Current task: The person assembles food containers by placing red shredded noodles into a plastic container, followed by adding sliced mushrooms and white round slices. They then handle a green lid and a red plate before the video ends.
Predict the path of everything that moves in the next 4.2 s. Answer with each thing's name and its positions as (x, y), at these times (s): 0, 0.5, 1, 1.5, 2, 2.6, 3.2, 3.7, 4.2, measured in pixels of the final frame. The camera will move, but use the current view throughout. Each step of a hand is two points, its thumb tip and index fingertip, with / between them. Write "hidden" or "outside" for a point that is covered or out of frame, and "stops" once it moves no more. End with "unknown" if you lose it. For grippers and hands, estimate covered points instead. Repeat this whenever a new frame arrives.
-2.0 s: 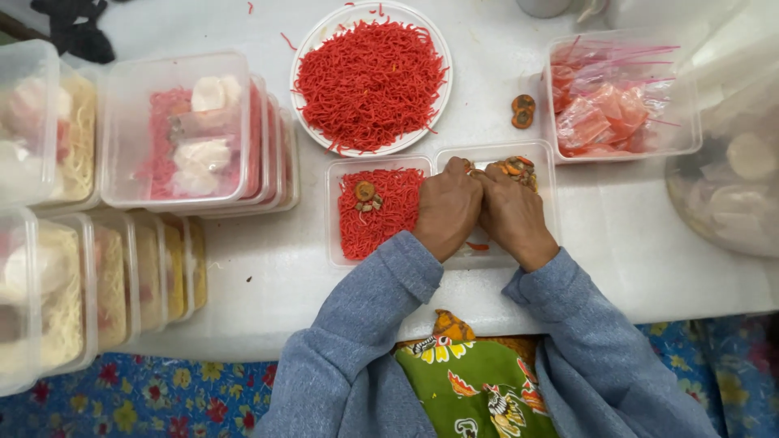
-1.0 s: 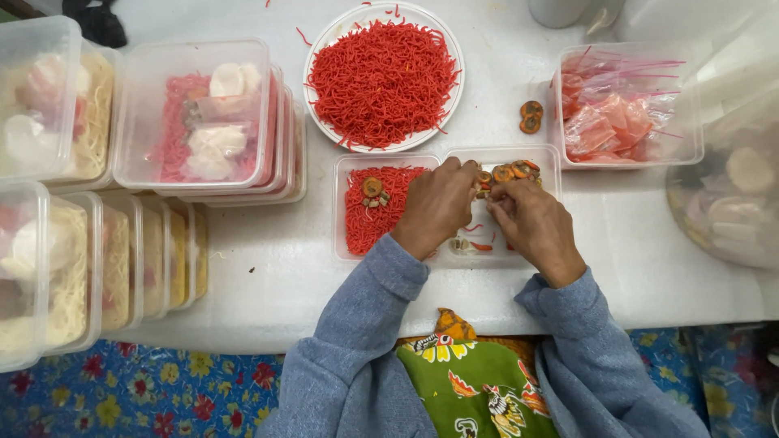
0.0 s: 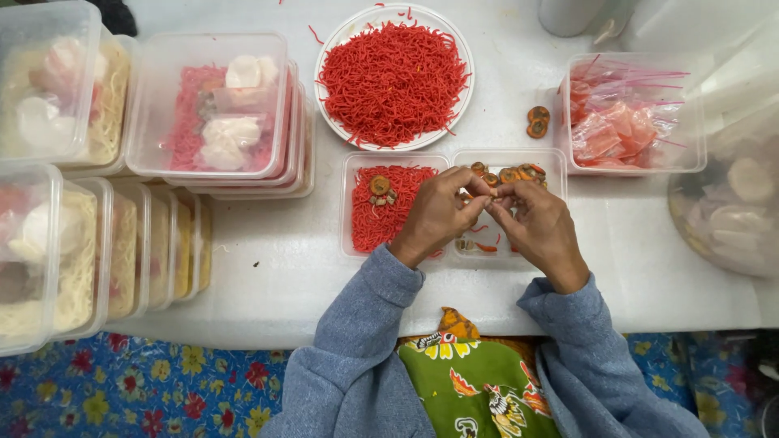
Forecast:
small mushroom piece: (491, 197) (385, 186) (365, 194) (370, 197) (361, 195) hidden hidden hidden hidden
left hand: (488, 200)/(489, 190) (380, 191)/(380, 184) (362, 197)/(360, 193) (357, 198)/(358, 201) (357, 200)/(356, 196) (381, 203)/(386, 198) (477, 226)/(474, 219) (443, 223)/(445, 217) (371, 217)/(371, 211)
right hand: (490, 205)/(496, 194) (498, 212)/(500, 200) (439, 206)/(437, 194) (401, 190)/(400, 181) (393, 188)/(391, 183) (412, 188)/(409, 179) (541, 195)/(543, 180) (506, 203)/(502, 192) (489, 202)/(488, 193)

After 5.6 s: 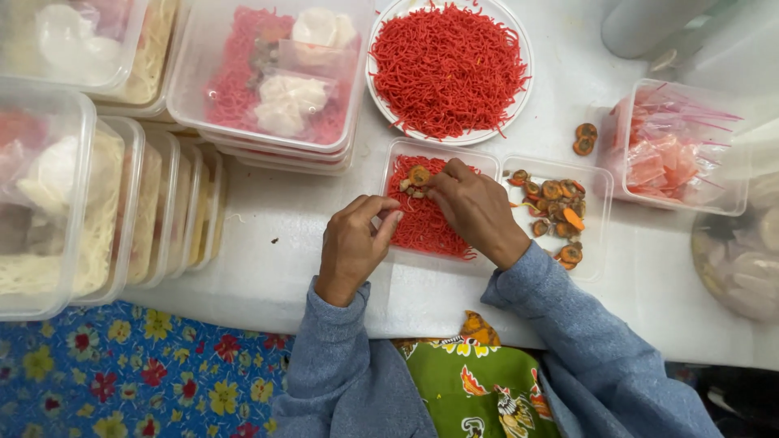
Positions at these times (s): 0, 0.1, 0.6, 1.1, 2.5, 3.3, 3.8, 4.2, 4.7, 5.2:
left hand: (398, 215)/(400, 206) (397, 215)/(399, 207) (401, 213)/(402, 206) (416, 201)/(419, 191) (409, 207)/(417, 195) (418, 207)/(422, 197) (414, 215)/(415, 206) (415, 226)/(415, 215) (413, 233)/(411, 222) (415, 239)/(411, 232)
right hand: (433, 191)/(431, 186) (427, 190)/(427, 184) (425, 192)/(424, 185) (443, 191)/(439, 179) (450, 201)/(446, 184) (454, 209)/(452, 193) (480, 239)/(478, 223) (481, 251)/(478, 235) (482, 255)/(478, 235) (484, 261)/(484, 251)

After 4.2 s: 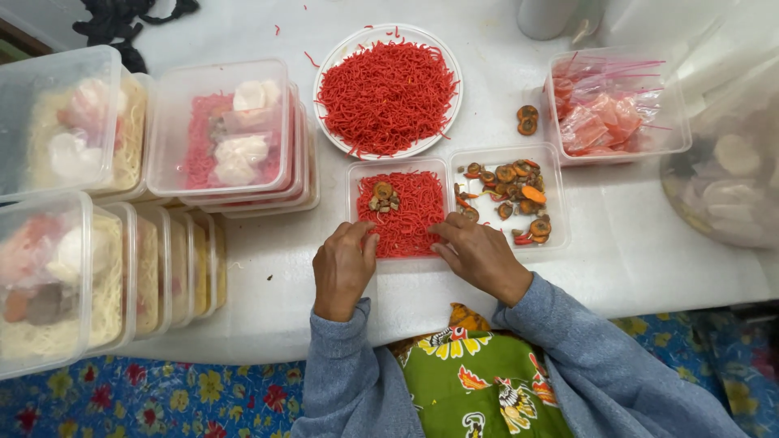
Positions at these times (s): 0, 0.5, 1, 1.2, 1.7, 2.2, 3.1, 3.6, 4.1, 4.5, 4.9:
small mushroom piece: hidden hidden hidden hidden hidden hidden hidden (460, 179) (406, 193) (393, 194) (393, 196)
left hand: (375, 238)/(374, 229) (376, 245)/(374, 236) (378, 250)/(375, 245) (375, 235)/(377, 227) (384, 231)/(383, 224) (382, 233)/(381, 228) (369, 236)/(368, 230) (371, 237)/(370, 231) (377, 233)/(376, 225) stops
right hand: (436, 246)/(432, 232) (440, 249)/(434, 233) (441, 255)/(441, 246) (440, 256)/(441, 246) (452, 247)/(448, 233) (498, 187)/(495, 175) (457, 175)/(464, 172) (456, 177)/(460, 173) (403, 197)/(398, 188) (391, 195)/(387, 191) (391, 193)/(392, 191)

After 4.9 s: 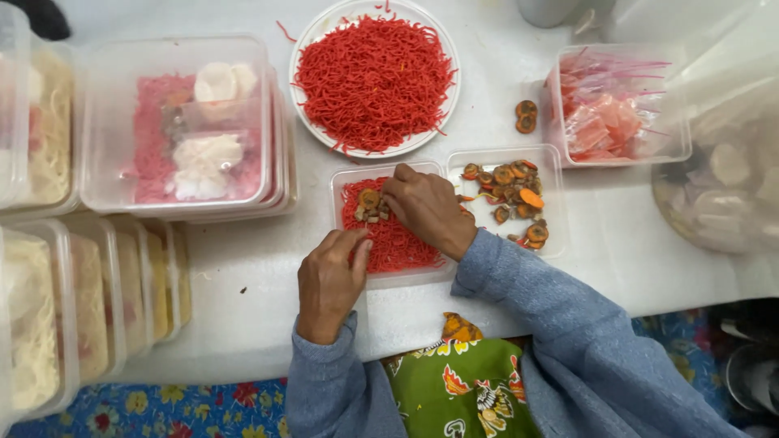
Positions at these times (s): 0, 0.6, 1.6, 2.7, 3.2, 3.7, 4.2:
left hand: (369, 242)/(367, 233) (369, 230)/(367, 214) (386, 243)/(383, 238) (396, 237)/(395, 224) (392, 230)/(392, 218) (368, 211)/(365, 199) (368, 199)/(367, 191)
right hand: (386, 196)/(386, 193) (417, 223)/(414, 212) (474, 248)/(471, 236) (606, 26)/(606, 17) (598, 17)/(601, 9) outside outside

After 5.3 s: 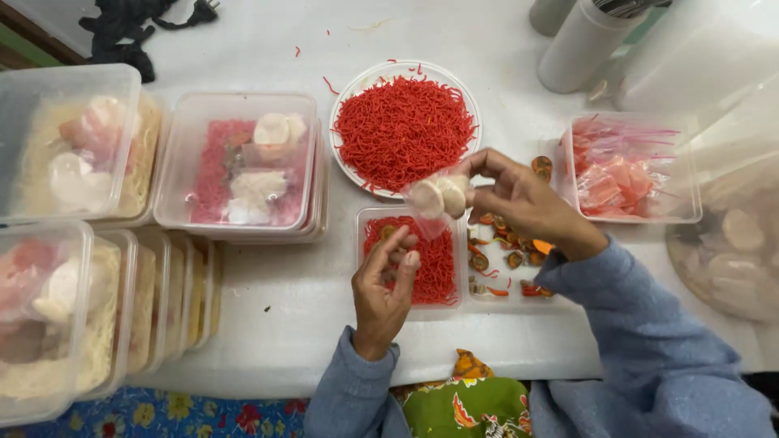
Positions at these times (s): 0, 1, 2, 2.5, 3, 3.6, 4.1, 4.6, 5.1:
small bag of white round slices: (439, 197) (455, 293) (471, 309) (471, 312) (459, 294) (429, 275) (435, 240) (443, 242) (447, 239)
left hand: (409, 255)/(404, 229) (434, 291)/(435, 285) (448, 304)/(456, 297) (451, 302)/(458, 296) (439, 288)/(445, 277) (419, 271)/(410, 253) (429, 231)/(427, 220) (440, 224)/(434, 223) (458, 244)/(438, 221)
right hand: (465, 193)/(453, 171) (447, 291)/(440, 277) (469, 299)/(470, 297) (467, 308)/(470, 285) (452, 318)/(469, 255) (459, 299)/(481, 237) (489, 275)/(495, 242) (500, 268)/(500, 248) (562, 241)/(565, 225)

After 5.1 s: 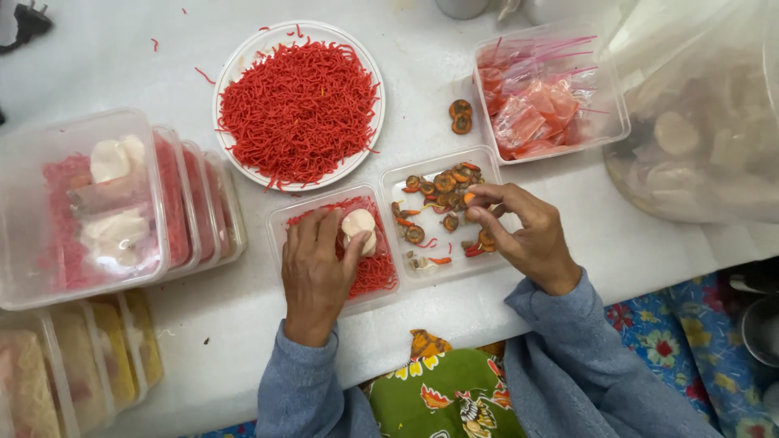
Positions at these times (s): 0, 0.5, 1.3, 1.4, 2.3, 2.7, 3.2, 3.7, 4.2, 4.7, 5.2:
small zip bag of red sauce: hidden hidden (533, 121) (535, 119) (516, 132) (437, 240) (360, 315) (368, 318) (382, 322) (385, 322) (390, 320)
left hand: (368, 234)/(341, 213) (371, 255)/(349, 227) (339, 283)/(313, 249) (337, 285)/(311, 253) (338, 297)/(316, 264) (360, 308)/(342, 278) (368, 319)/(370, 311) (375, 329)/(362, 303) (366, 325)/(367, 316) (380, 327)/(377, 313) (393, 327)/(391, 315)
right hand: (470, 208)/(469, 189) (541, 140)/(545, 128) (538, 128)/(549, 126) (537, 131)/(550, 131) (526, 128)/(537, 132) (443, 222)/(440, 210) (362, 318)/(358, 307) (387, 311)/(391, 304) (398, 314)/(403, 306) (395, 309)/(395, 304) (388, 318)/(394, 314)

